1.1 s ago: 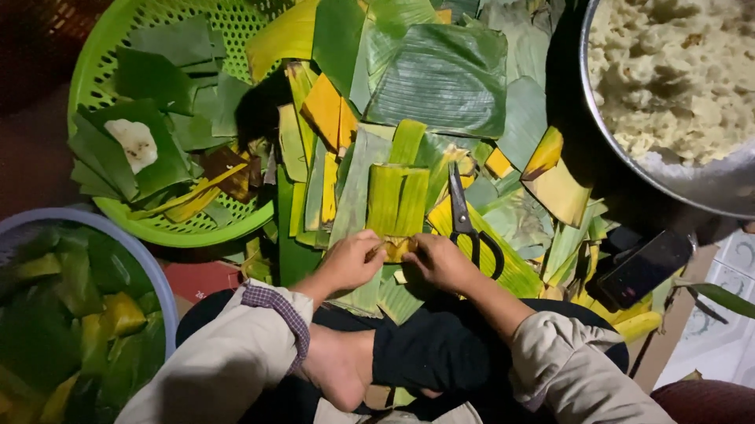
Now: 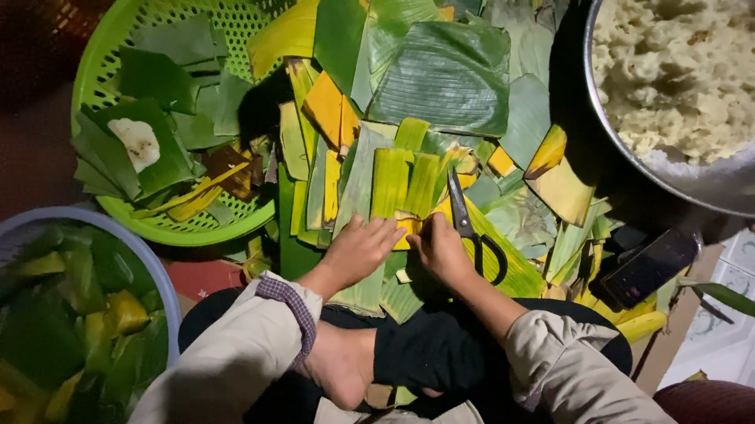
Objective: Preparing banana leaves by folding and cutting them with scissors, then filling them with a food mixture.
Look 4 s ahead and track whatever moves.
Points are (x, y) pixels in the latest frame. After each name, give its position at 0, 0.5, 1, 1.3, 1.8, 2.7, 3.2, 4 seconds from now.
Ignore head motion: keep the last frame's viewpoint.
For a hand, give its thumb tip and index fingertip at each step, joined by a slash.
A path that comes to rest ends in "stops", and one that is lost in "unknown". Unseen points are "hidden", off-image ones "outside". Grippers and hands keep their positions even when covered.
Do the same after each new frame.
yellow-green banana leaf wrapper: (405, 190) (404, 189) (406, 189) (404, 189) (405, 190) (401, 173) (397, 166) (393, 174)
left hand: (393, 240)/(400, 230) (384, 240)/(396, 232) (385, 238)/(397, 232) (392, 246)/(395, 233) (387, 246)/(384, 234) (403, 216)/(376, 150) (403, 215)/(404, 177) (403, 220)/(400, 211)
right hand: (409, 238)/(427, 232) (417, 245)/(413, 233) (412, 245)/(414, 235) (414, 253)/(420, 251) (416, 240)/(416, 235) (411, 191)/(428, 168) (408, 166)/(415, 150) (398, 161)/(395, 156)

